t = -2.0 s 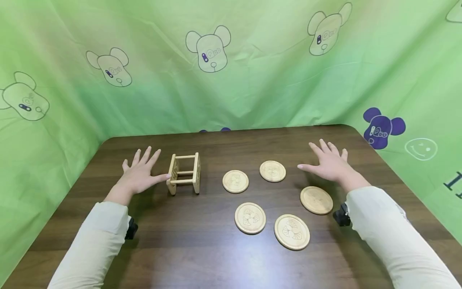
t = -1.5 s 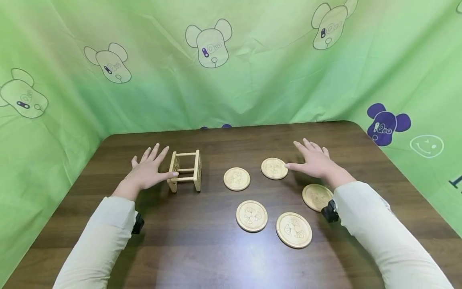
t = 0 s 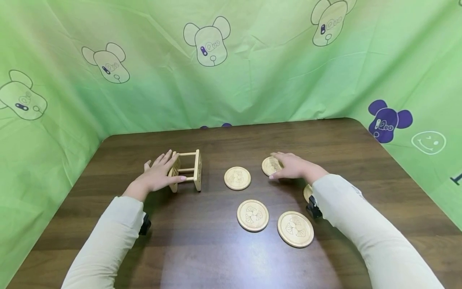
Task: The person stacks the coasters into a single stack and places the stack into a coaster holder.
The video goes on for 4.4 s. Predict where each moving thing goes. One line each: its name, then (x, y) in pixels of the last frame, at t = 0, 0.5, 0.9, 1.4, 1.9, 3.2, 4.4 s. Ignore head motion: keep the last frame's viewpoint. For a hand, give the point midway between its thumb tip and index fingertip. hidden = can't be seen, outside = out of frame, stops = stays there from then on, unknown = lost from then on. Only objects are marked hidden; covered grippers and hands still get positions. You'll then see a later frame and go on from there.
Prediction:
round wooden coaster: (274, 167) (274, 167) (273, 167) (275, 169) (276, 175) (277, 184) (278, 184)
right hand: (283, 165) (282, 166) (284, 167) (285, 170) (286, 176) (287, 185) (306, 188)

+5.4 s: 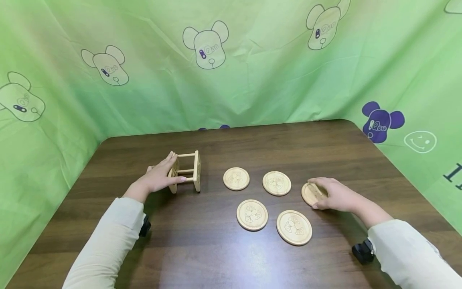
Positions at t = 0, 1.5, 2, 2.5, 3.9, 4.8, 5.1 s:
round wooden coaster: (315, 195) (309, 191) (302, 186) (294, 184) (278, 182) stops
right hand: (322, 193) (315, 191) (308, 187) (302, 184) (285, 183) (283, 182) (281, 179)

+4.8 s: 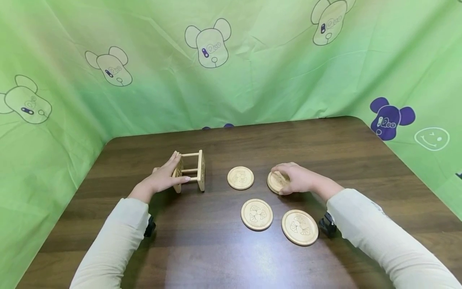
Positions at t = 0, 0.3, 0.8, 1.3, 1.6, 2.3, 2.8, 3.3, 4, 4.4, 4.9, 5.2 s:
round wooden coaster: (240, 177) (240, 177) (240, 177) (240, 177) (240, 177) (240, 177) (240, 178) (240, 180) (244, 178) (251, 179) (264, 179) (271, 179)
right hand: (288, 181) (286, 178) (277, 173) (265, 172) (259, 174) (250, 176) (248, 178) (248, 179) (253, 178) (261, 179) (274, 178) (281, 179)

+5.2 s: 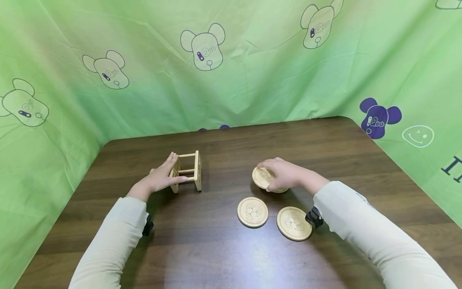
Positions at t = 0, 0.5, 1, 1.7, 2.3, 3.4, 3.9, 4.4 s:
round wooden coaster: (265, 177) (272, 177) (276, 177) stops
right hand: (275, 177) (282, 178) (285, 177) (286, 178) (286, 178) (282, 176) (276, 181) (269, 188)

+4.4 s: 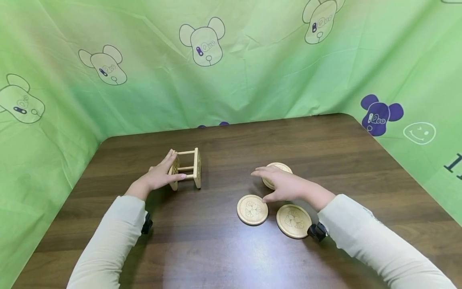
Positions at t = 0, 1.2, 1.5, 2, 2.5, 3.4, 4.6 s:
round wooden coaster: (252, 210) (252, 210) (252, 210) (252, 210) (252, 211) (252, 209) (261, 196)
right hand: (269, 186) (263, 208) (261, 210) (260, 212) (261, 212) (262, 210) (272, 199)

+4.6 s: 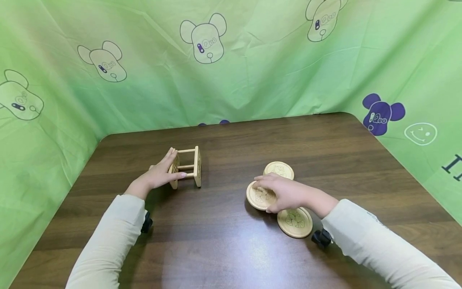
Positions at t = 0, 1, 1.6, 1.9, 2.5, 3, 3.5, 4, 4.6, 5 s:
round wooden coaster: (262, 195) (276, 179) (280, 174) stops
right hand: (273, 199) (286, 182) (290, 177) (291, 175) (289, 173) (289, 173) (289, 173) (288, 172) (290, 173) (292, 179)

